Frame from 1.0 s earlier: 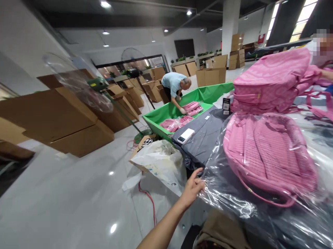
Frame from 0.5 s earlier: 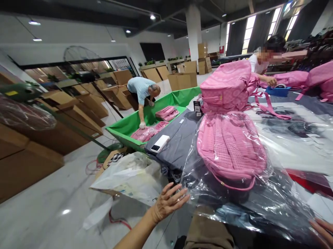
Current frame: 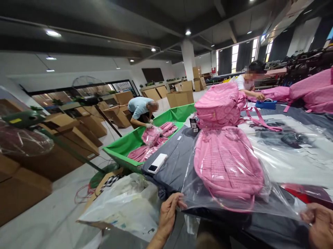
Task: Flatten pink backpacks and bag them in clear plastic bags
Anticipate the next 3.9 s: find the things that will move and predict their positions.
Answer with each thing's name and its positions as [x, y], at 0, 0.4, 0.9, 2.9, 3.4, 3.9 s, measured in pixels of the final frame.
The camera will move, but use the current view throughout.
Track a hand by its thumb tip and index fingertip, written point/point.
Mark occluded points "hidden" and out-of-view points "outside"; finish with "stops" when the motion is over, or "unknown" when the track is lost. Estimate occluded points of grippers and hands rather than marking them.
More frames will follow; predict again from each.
left hand: [178, 194]/[184, 196] [206, 191]/[202, 180] [227, 203]/[220, 191] [221, 186]/[218, 191] stops

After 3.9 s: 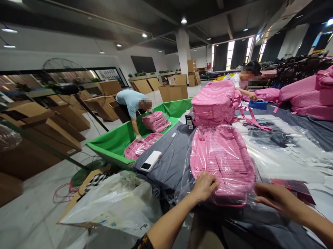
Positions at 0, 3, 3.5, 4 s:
pink quilted backpack: [222, 162] [217, 153] [223, 158] [222, 160]
clear plastic bag: [222, 172] [215, 157] [222, 162] [221, 169]
left hand: [217, 183]/[216, 187] [201, 180]/[196, 183] [197, 181]/[194, 182] [200, 178]/[200, 181]

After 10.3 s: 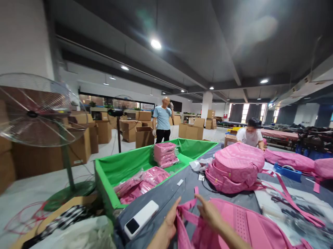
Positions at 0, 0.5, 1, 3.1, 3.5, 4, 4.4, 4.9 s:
pink camouflage backpack: [239, 228] outside outside outside outside outside outside outside
left hand: [186, 203]/[182, 215] [209, 198]/[208, 198] [231, 205]/[226, 204] outside [226, 239]/[222, 229] [229, 224]/[229, 209] outside/[231, 246] [238, 237]/[235, 231]
right hand: [196, 211]/[192, 205] [213, 216]/[210, 216] unknown

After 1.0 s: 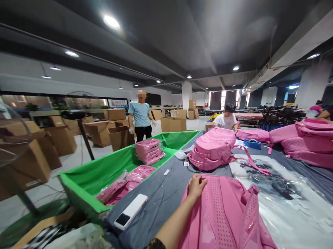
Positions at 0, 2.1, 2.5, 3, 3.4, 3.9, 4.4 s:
pink camouflage backpack: [224, 216] [223, 229] [219, 222] [219, 222] [226, 246] [225, 244] [223, 232]
left hand: [205, 177]/[202, 177] outside [200, 200]/[198, 195] [205, 190]/[205, 180] [205, 216]/[207, 204] [213, 197]/[211, 194] [224, 200]/[218, 184]

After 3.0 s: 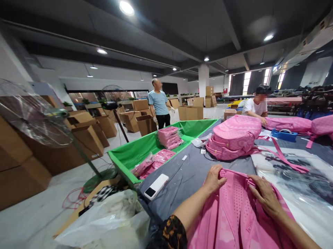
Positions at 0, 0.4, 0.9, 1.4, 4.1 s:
pink camouflage backpack: [239, 213] [246, 237] [244, 234] [243, 222] [244, 223]
left hand: [225, 180]/[225, 171] [223, 204]/[226, 194] [233, 188]/[231, 184] [246, 193]/[239, 176] outside
right hand: [249, 186]/[246, 178] [261, 218]/[254, 203] [248, 190]/[247, 189] [245, 188]/[243, 183] [234, 209]/[231, 212]

